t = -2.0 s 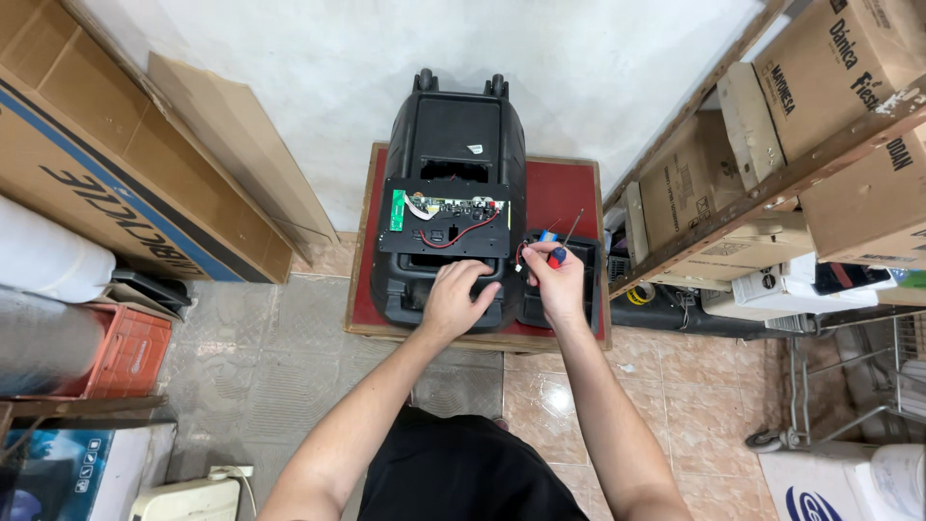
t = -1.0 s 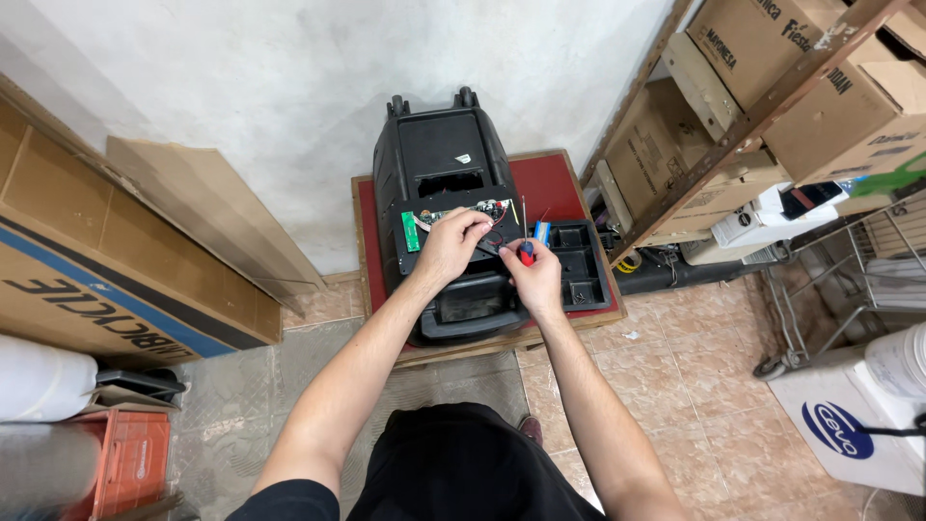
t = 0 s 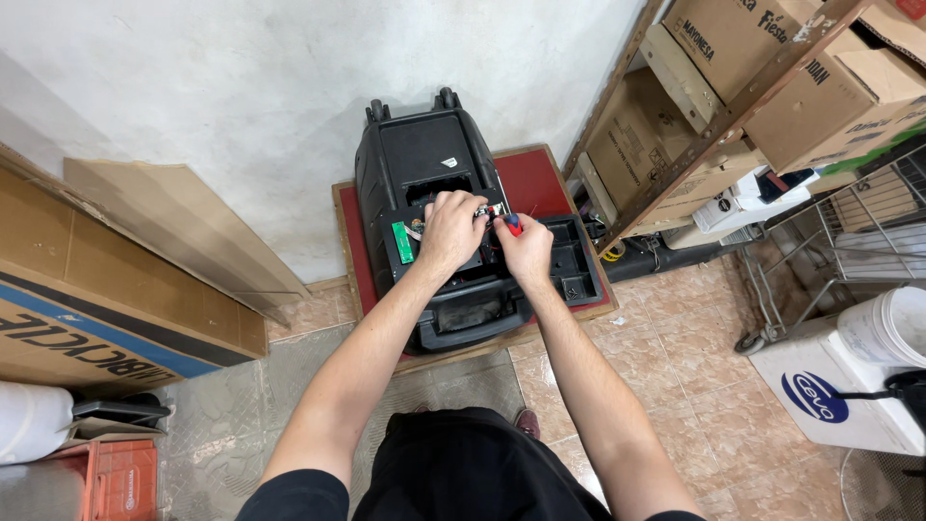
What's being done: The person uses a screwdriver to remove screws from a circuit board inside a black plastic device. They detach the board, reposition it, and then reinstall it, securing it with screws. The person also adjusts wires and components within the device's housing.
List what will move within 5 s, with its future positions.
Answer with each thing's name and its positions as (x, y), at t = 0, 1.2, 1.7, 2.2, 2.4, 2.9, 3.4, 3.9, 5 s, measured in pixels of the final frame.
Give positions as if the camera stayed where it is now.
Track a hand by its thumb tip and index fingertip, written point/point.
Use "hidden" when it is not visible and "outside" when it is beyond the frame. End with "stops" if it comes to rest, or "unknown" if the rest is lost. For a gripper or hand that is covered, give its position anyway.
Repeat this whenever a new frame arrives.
red and blue screwdriver: (511, 217) (511, 218) (511, 217) (510, 211) (504, 208) (504, 206) (500, 204) (508, 203) (485, 229)
red and black wire with white connector: (491, 220) (493, 231) (496, 233) (496, 240) (496, 242) (497, 243) (496, 238) (491, 228) (470, 255)
left hand: (486, 219)/(486, 205) (490, 222)/(486, 209) (489, 222)/(485, 210) (489, 221)/(484, 210) (489, 221)/(483, 210) (489, 222)/(485, 209) (488, 223)/(485, 209) (482, 215)/(486, 206) (462, 272)/(461, 267)
right hand: (497, 220)/(500, 219) (496, 222)/(499, 218) (497, 222)/(498, 218) (503, 218)/(507, 203) (501, 219)/(502, 199) (498, 218)/(500, 203) (498, 217)/(498, 203) (503, 215)/(507, 203) (475, 243)/(481, 241)

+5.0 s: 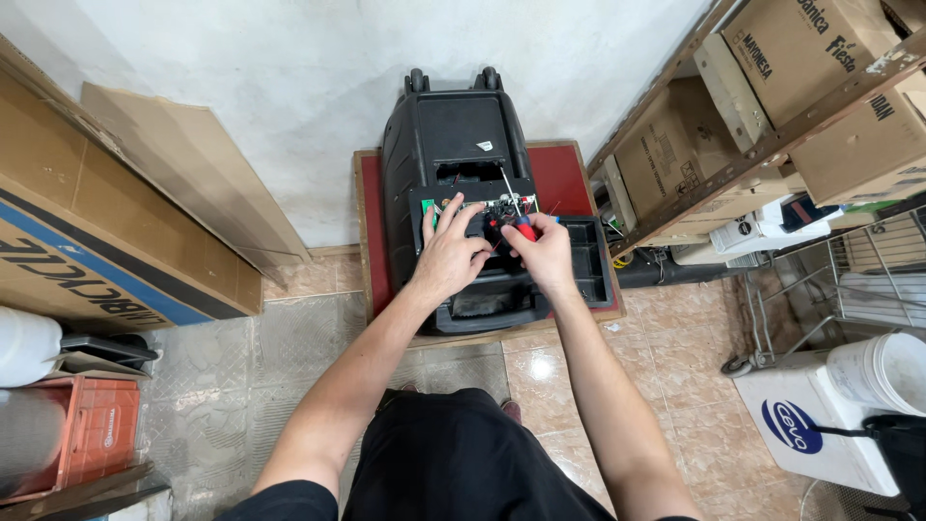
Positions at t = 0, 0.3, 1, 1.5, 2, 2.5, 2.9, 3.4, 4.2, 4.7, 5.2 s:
left hand: (488, 257)/(487, 251) (487, 257)/(486, 251) (488, 256)/(485, 250) (491, 251)/(484, 249) (490, 249)/(484, 246) (488, 217)/(486, 199) (492, 216)/(486, 200) (489, 212)/(485, 202) (484, 234)/(480, 226) (485, 256)/(484, 249) (490, 257)/(487, 248)
right hand: (507, 229)/(513, 228) (506, 235)/(513, 232) (522, 225)/(535, 224) (526, 220)/(532, 223) (524, 228)/(532, 236) (498, 224)/(504, 231) (494, 224)/(501, 233) (496, 223)/(502, 230) (506, 224)/(506, 228) (499, 224)/(504, 225) (501, 235)/(503, 236)

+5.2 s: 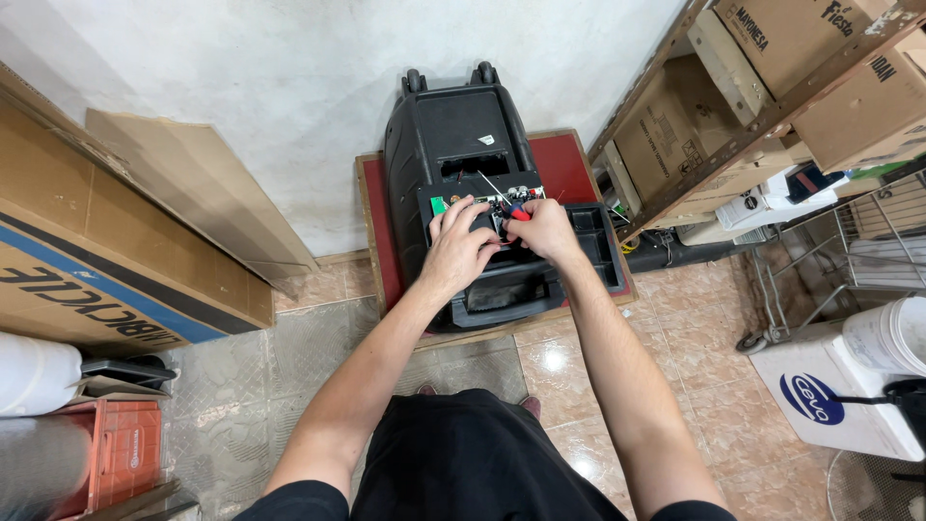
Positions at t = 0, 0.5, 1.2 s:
red and blue screwdriver: (508, 204) (514, 202) (535, 216)
right hand: (508, 226)/(510, 227) (511, 224)/(513, 225) (526, 222)/(528, 226)

